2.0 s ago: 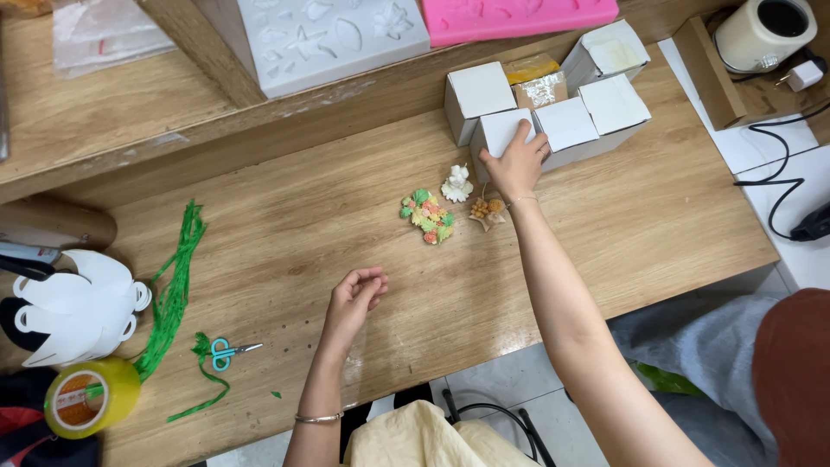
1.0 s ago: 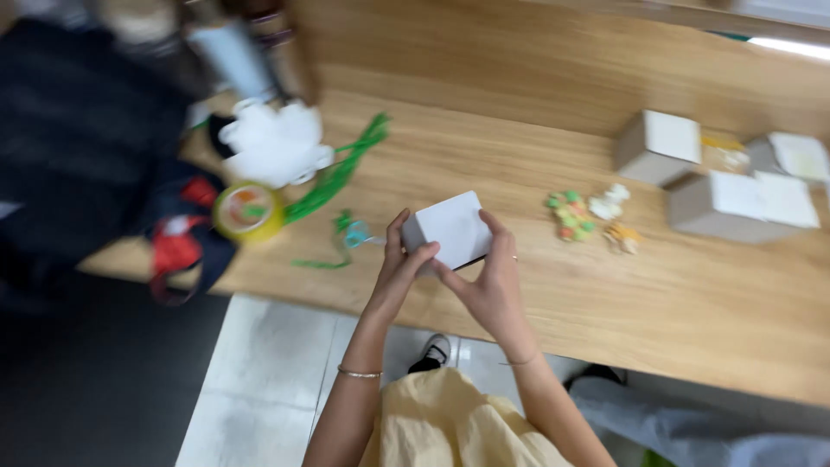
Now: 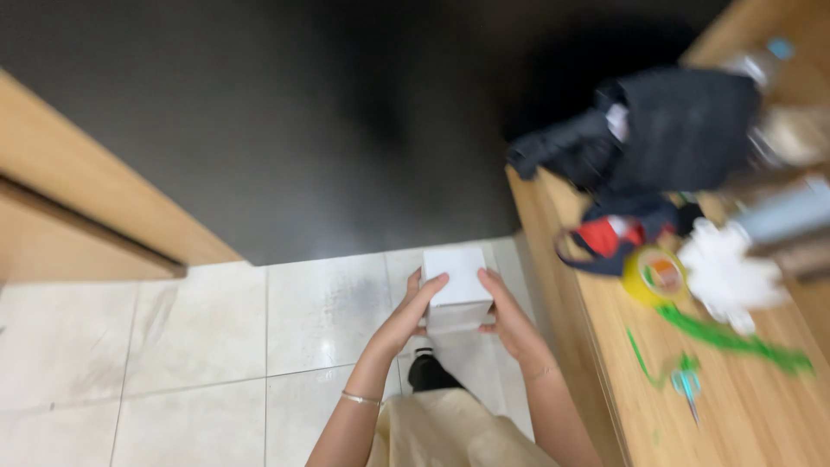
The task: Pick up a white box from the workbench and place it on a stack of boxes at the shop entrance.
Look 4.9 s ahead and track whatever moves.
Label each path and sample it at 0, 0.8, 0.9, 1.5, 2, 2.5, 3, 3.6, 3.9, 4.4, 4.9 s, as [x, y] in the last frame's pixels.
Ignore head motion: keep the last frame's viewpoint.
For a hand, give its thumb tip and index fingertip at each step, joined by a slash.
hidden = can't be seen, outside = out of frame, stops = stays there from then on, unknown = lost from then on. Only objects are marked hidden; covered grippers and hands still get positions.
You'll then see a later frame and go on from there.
small white cardboard box: [456, 288] [228, 266] [197, 281] outside outside outside hidden hidden hidden hidden hidden
left hand: [441, 277]/[426, 265] [188, 277]/[194, 306] [154, 295]/[166, 323] outside outside outside unknown
right hand: [484, 274]/[480, 268] [223, 232]/[237, 252] [189, 246]/[208, 265] outside outside outside unknown

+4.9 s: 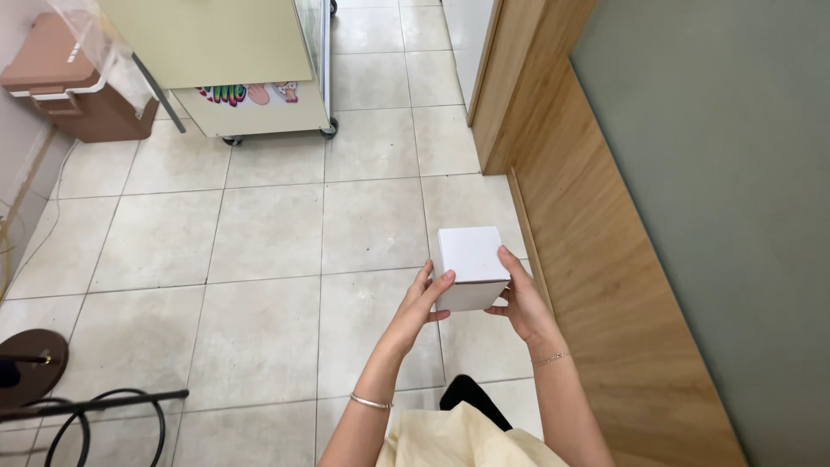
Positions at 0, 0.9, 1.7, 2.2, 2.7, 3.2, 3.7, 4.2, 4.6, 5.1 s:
small white cardboard box: [471, 267] [476, 44] outside outside outside outside outside outside outside outside
left hand: [450, 274]/[429, 263] [463, 36]/[446, 63] outside outside outside outside outside outside outside outside
right hand: [505, 251]/[488, 258] [497, 25]/[487, 50] outside outside outside outside outside outside outside outside

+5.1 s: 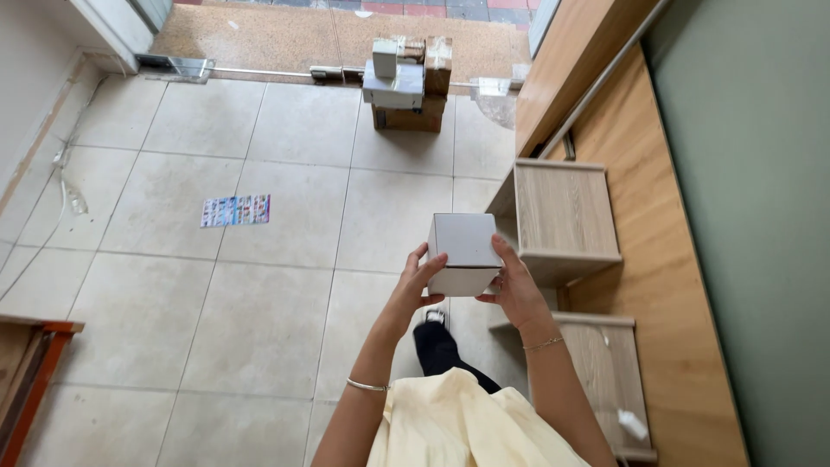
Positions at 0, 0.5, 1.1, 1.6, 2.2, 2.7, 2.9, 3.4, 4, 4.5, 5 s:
small white cardboard box: [463, 253] [471, 106] outside outside [419, 24] [411, 53] [411, 58] [415, 56] [415, 56] [415, 56] hidden
left hand: [440, 259]/[426, 246] [453, 89]/[439, 108] outside/[420, 6] outside/[407, 4] [412, 45]/[404, 55] [404, 71]/[404, 78] [407, 63]/[407, 69] [399, 39]/[399, 44] outside/[370, 6] [342, 48]/[337, 56] [394, 158]/[384, 172]
right hand: [501, 243]/[483, 249] [499, 85]/[484, 111] outside/[461, 8] outside [424, 35]/[423, 11] [414, 63]/[414, 41] [415, 69]/[414, 47] [417, 41]/[424, 21] outside [349, 20]/[346, 26] [341, 117]/[340, 126]

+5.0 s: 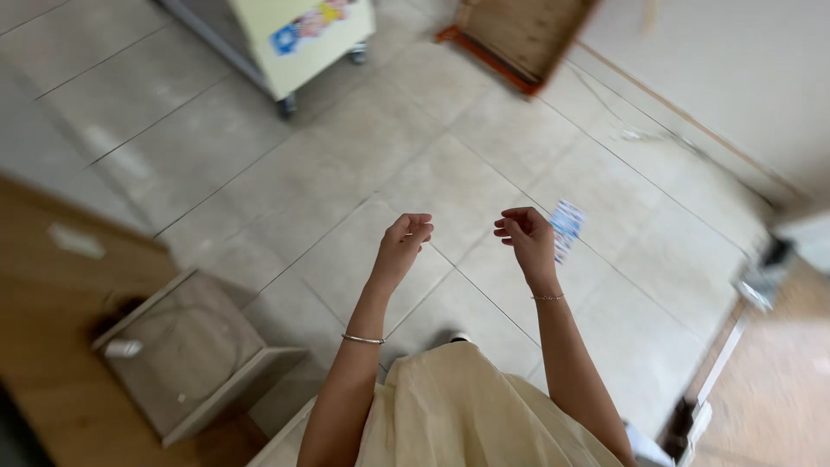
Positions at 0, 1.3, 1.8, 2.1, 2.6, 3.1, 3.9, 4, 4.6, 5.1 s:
left hand: [429, 225]/[430, 220] [144, 95]/[147, 97] [20, 10]/[31, 15] outside outside outside outside outside outside outside
right hand: [509, 219]/[503, 215] [187, 41]/[184, 44] outside outside outside outside outside outside outside outside

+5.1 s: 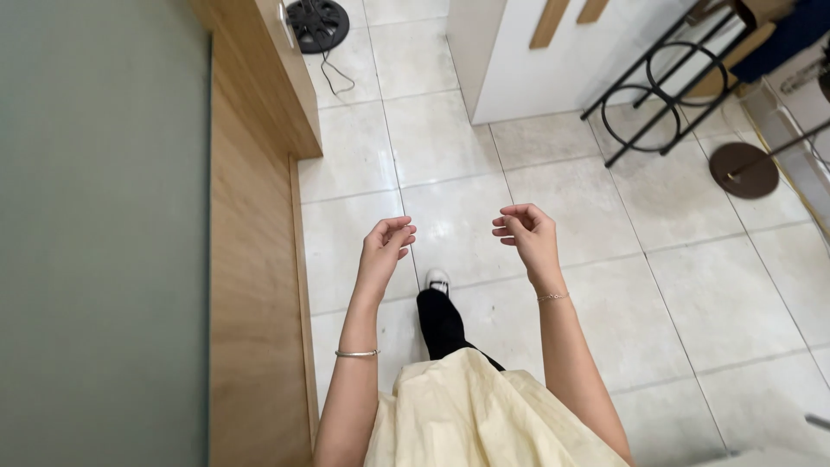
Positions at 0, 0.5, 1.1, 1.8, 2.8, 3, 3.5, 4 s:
left hand: [406, 228]/[409, 221] [411, 54]/[413, 53] outside outside outside outside outside outside
right hand: [509, 216]/[502, 212] [487, 40]/[481, 42] outside outside outside outside outside outside

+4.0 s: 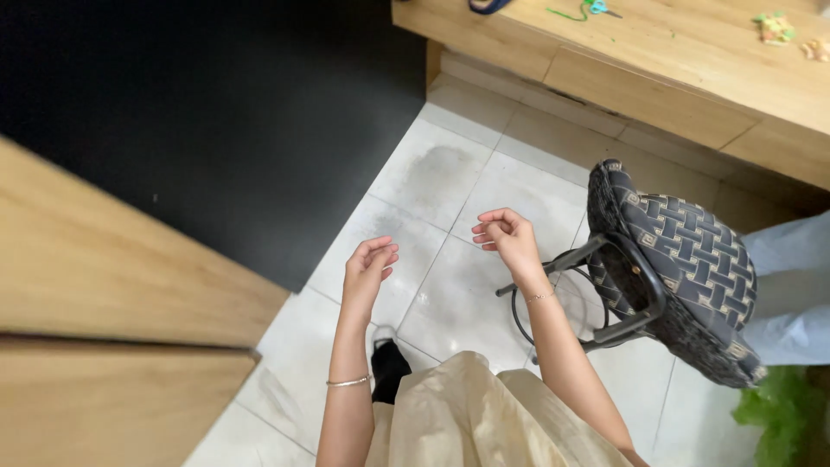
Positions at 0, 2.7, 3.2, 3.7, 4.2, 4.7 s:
small white cardboard box: hidden hidden outside outside [804, 38] [799, 17]
left hand: [386, 247]/[390, 238] outside outside outside [809, 10]/[795, 20] [806, 19]/[788, 32]

